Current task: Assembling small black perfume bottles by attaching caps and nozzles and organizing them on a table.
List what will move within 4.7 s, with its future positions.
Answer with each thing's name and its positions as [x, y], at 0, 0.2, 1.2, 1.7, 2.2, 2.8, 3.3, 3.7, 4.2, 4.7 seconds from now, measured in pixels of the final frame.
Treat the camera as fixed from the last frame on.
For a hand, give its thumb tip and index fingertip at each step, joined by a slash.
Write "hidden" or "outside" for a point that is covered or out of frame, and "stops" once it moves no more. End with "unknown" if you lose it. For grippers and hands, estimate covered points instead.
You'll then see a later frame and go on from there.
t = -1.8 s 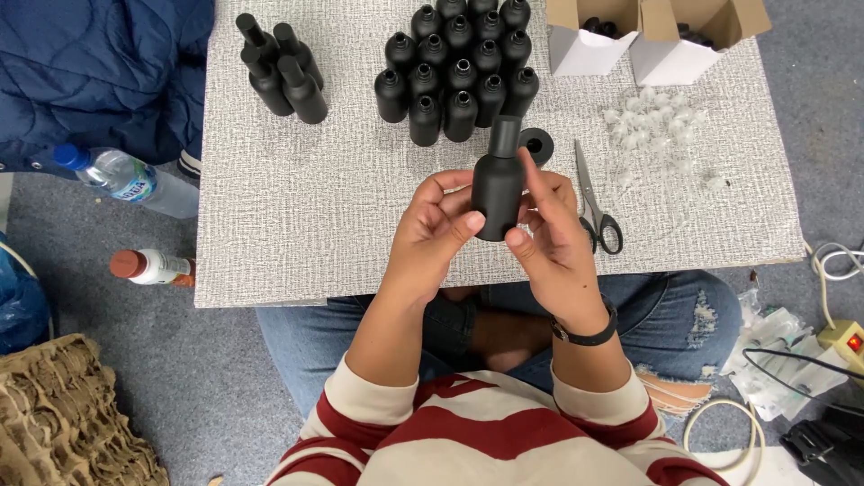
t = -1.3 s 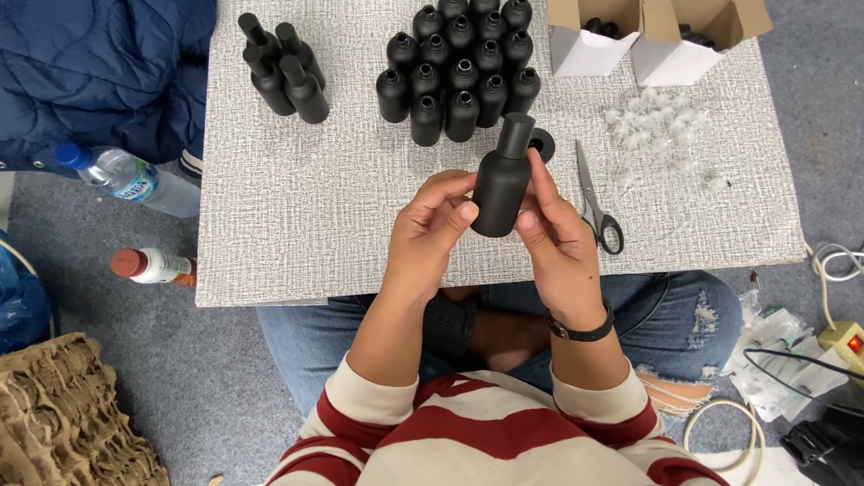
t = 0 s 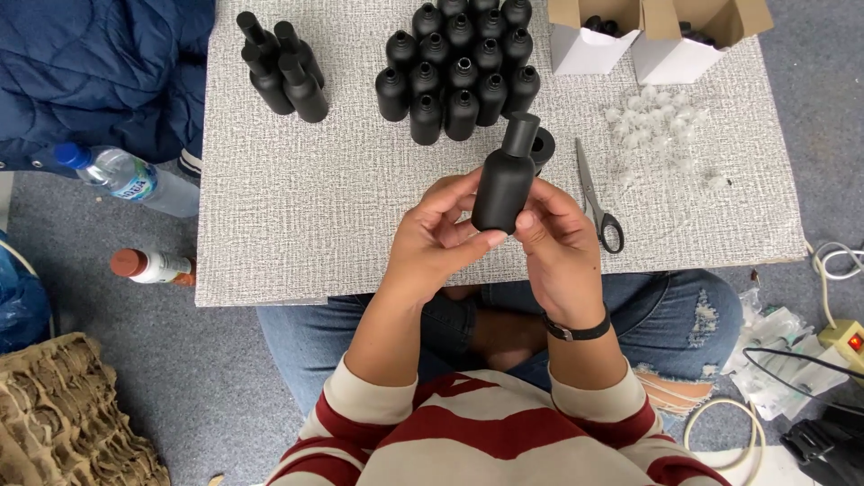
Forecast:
black perfume bottle with cap: [506, 178] [508, 180] [510, 175] [515, 183] [513, 187] [510, 192] [516, 194] [515, 196] [509, 198] [518, 202]
left hand: [505, 236]/[489, 167] [500, 238]/[481, 168] [477, 214]/[478, 170] [494, 239]/[490, 185] [491, 236]/[495, 190] [480, 225]/[503, 196] [485, 229]/[510, 229] [473, 218]/[498, 244] [444, 197]/[495, 256] [455, 199]/[510, 244]
right hand: [525, 213]/[521, 177] [531, 208]/[521, 176] [536, 204]/[537, 172] [531, 212]/[528, 171] [541, 203]/[533, 175] [535, 208]/[524, 177] [547, 207]/[541, 183] [544, 210]/[536, 180] [540, 209]/[537, 176] [545, 210]/[528, 167]

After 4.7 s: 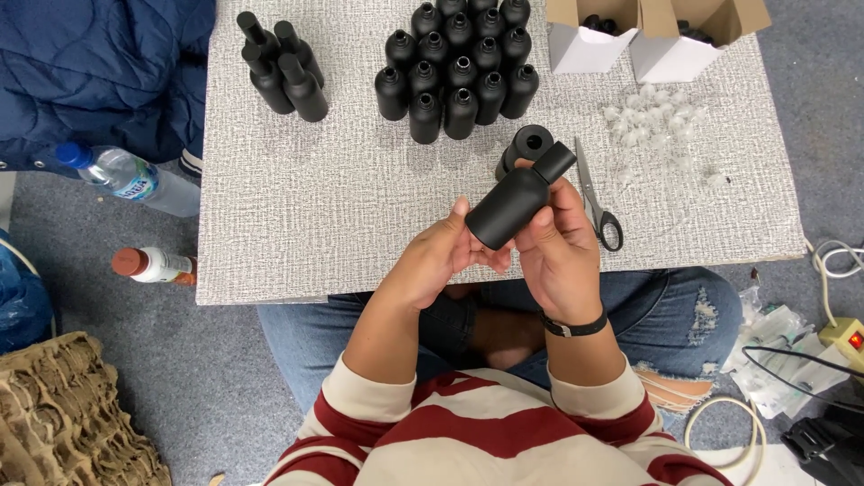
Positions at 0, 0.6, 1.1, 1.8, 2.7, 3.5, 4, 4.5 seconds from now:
black perfume bottle with cap: [516, 200] [517, 219] [516, 210] [515, 207] [505, 213] [492, 224] [446, 234] [295, 154]
left hand: [453, 197]/[508, 241] [464, 217]/[509, 272] [481, 235]/[517, 237] [482, 235]/[496, 194] [476, 231]/[503, 212] [477, 243]/[489, 216] [438, 241]/[445, 225] [310, 165]/[281, 145]
right hand: [543, 207]/[525, 165] [570, 185]/[561, 148] [546, 219]/[557, 142] [476, 261]/[556, 142] [475, 255]/[553, 143] [467, 269]/[520, 159] [441, 288]/[454, 169] [443, 251]/[440, 201]

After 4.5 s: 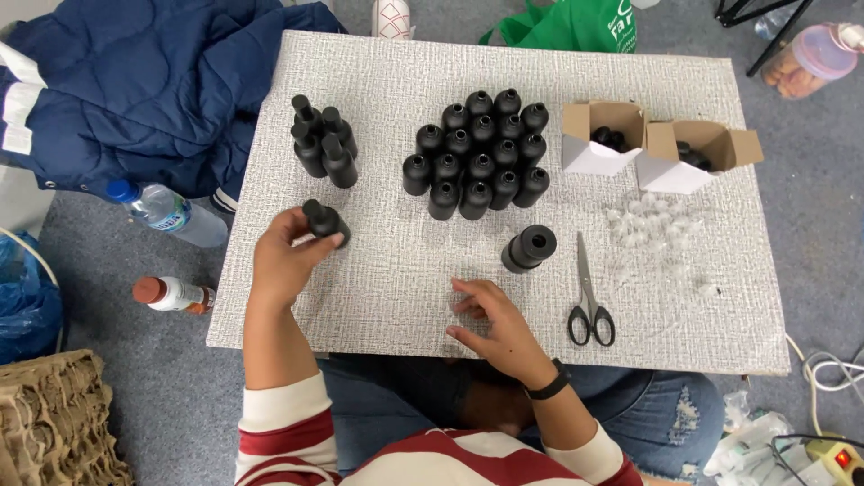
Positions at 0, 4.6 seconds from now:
black perfume bottle with cap: [325, 224] [313, 171]
left hand: [337, 237]/[313, 214] [222, 288]/[188, 244]
right hand: [448, 330]/[450, 282] [630, 248]/[637, 255]

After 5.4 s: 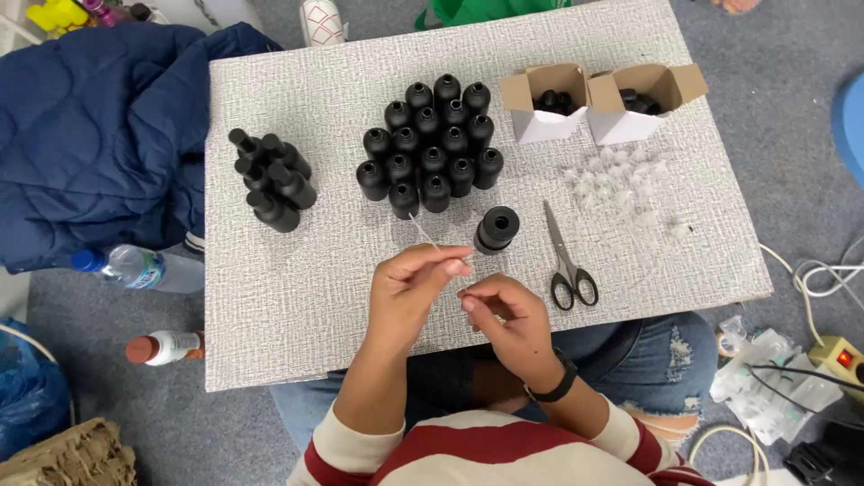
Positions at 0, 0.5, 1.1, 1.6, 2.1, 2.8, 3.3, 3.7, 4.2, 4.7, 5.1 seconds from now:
black-handled scissors: [566, 262] [566, 262] [566, 262] [566, 262] [563, 262] [568, 259] [493, 234] [484, 270] [509, 237] [481, 243] [489, 237]
clear spray nozzle with dip tube: [451, 263] [451, 279] [456, 288] [407, 275] [392, 289] [428, 287] [443, 275] [450, 269] [449, 261] [463, 249] [470, 245]
left hand: [457, 266]/[463, 249] [439, 253]/[437, 249] [438, 249]/[438, 241] [365, 240]/[372, 234] [382, 247]/[390, 239] [416, 246]/[421, 240] [444, 244]/[441, 235] [451, 242]/[447, 233] [450, 233]/[446, 225] [455, 221]/[458, 215] [456, 220]/[456, 212]
right hand: [470, 301]/[466, 298] [467, 318]/[464, 311] [454, 325]/[467, 311] [508, 295]/[518, 271] [572, 297]/[592, 284] [539, 302]/[537, 286] [471, 285]/[472, 262] [475, 303]/[473, 271] [489, 274]/[491, 235] [481, 287]/[492, 243] [480, 282]/[498, 248]

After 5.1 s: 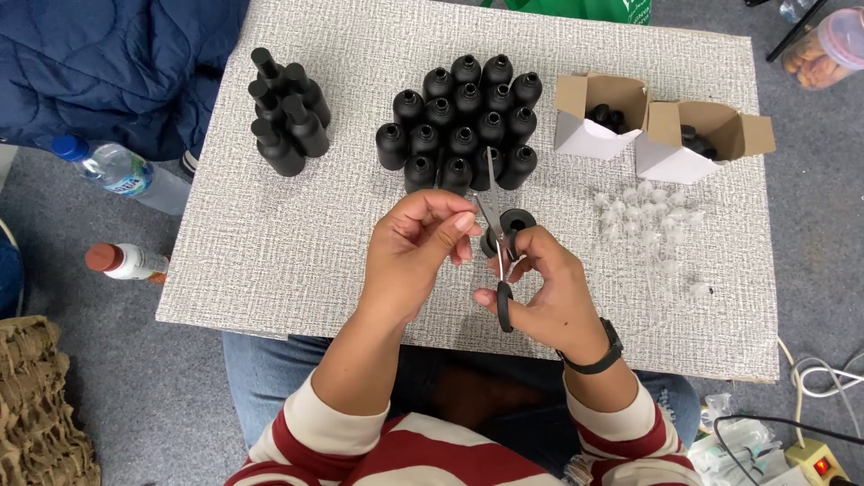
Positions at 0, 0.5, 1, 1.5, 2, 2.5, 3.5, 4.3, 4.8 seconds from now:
black-handled scissors: [499, 243] [495, 246] [492, 248] [489, 249] [490, 247] [480, 248] [472, 252] [442, 260] [444, 256]
clear spray nozzle with dip tube: [475, 248] [469, 250] [468, 252] [465, 253] [465, 253] [458, 253] [452, 259] [427, 271] [427, 270]
left hand: [467, 216]/[469, 207] [478, 222]/[475, 211] [474, 223]/[471, 212] [470, 223]/[467, 211] [473, 225]/[471, 212] [465, 225]/[463, 214] [457, 233]/[456, 224] [430, 243]/[429, 237] [430, 240]/[429, 235]
right hand: [475, 292]/[503, 260] [480, 294]/[508, 268] [480, 297]/[508, 275] [479, 299]/[507, 277] [482, 296]/[507, 278] [473, 294]/[498, 286] [465, 293]/[487, 292] [449, 290]/[474, 301] [447, 283]/[477, 302]

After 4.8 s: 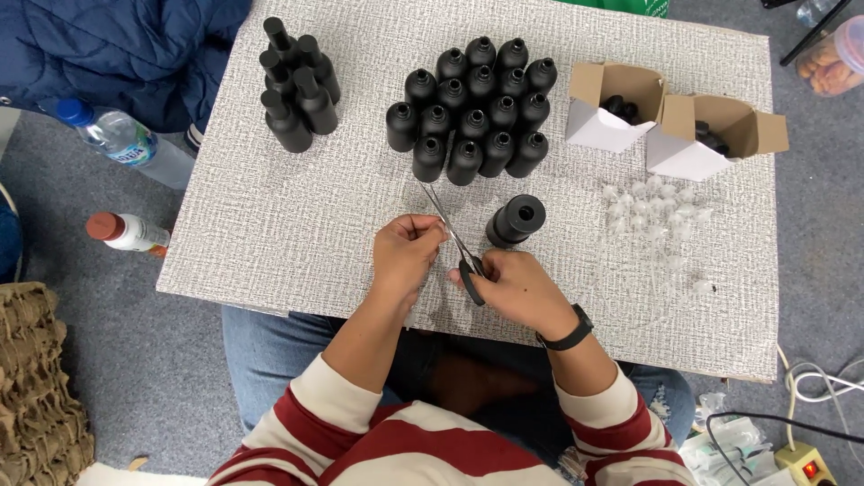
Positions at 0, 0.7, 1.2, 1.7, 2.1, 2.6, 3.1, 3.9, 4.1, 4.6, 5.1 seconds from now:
black-handled scissors: [458, 244] [458, 242] [458, 242] [544, 215] [586, 222] [573, 233] stops
clear spray nozzle with dip tube: [436, 259] [436, 259] [437, 259] [430, 243] [442, 232] [453, 251] [446, 246] [544, 191] [548, 190] [598, 186] [616, 245]
black perfume bottle without cap: [428, 158] [428, 158] [428, 158] [428, 158] [428, 158] [428, 158] [428, 158] [423, 158] [421, 162] [424, 225] [442, 246]
left hand: [442, 229]/[440, 224] [442, 228]/[441, 224] [441, 229]/[439, 224] [431, 212]/[434, 203] [437, 205]/[446, 189] [434, 217]/[452, 204] [388, 200]/[392, 199] [439, 174]/[413, 133] [439, 175]/[415, 144] [429, 245]/[434, 185] [444, 271]/[451, 221]
right hand: [458, 273]/[486, 293] [458, 270]/[486, 292] [460, 268]/[488, 291] [539, 244]/[534, 251] [593, 247]/[614, 247] [493, 269]/[499, 222] [476, 277]/[466, 255] [582, 230]/[605, 196] [587, 228]/[602, 207] [655, 240]/[687, 223] [696, 263]/[723, 252]

